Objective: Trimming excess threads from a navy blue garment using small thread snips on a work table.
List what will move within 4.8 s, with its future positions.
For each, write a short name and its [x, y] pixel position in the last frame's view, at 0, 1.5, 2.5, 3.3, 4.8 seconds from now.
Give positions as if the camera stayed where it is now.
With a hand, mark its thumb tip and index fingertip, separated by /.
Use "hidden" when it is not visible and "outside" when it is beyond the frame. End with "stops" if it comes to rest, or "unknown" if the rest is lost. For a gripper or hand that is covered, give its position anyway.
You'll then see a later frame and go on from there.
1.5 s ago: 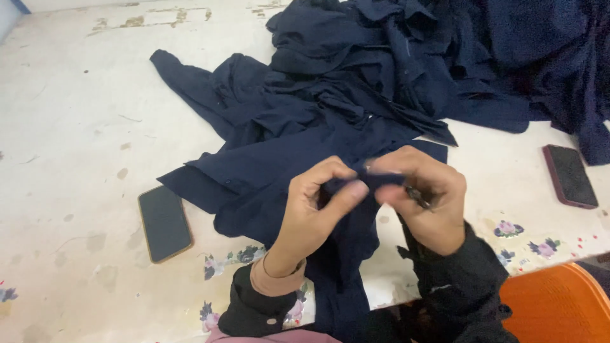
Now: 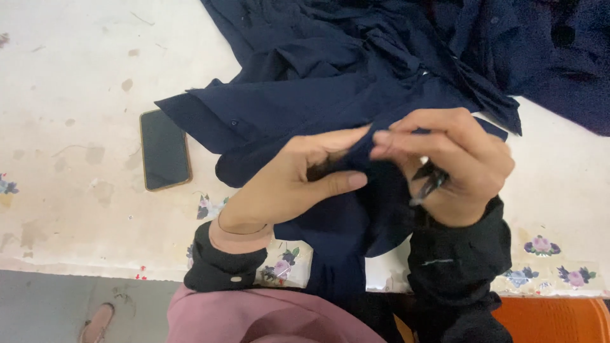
navy blue shirt: [319, 157] [309, 152] [338, 155] [324, 158] [343, 140]
small thread snips: [429, 183] [465, 134] [440, 144] [397, 136] [530, 143]
left hand: [362, 180]/[377, 128] [349, 153]/[357, 177] [372, 147]/[399, 126] [358, 138]/[388, 92] [309, 132]/[315, 87]
right hand: [373, 139]/[385, 139] [421, 125]/[413, 137] [411, 105]/[405, 118] [382, 140]/[381, 124] [508, 144]/[523, 124]

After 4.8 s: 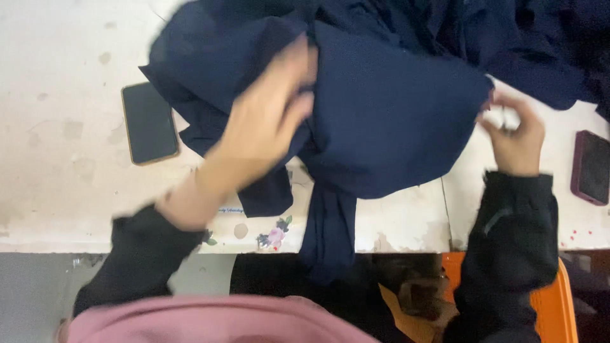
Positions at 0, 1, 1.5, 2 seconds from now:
navy blue shirt: [334, 114] [311, 163] [301, 184] [348, 135]
small thread snips: [499, 116] hidden hidden [569, 118]

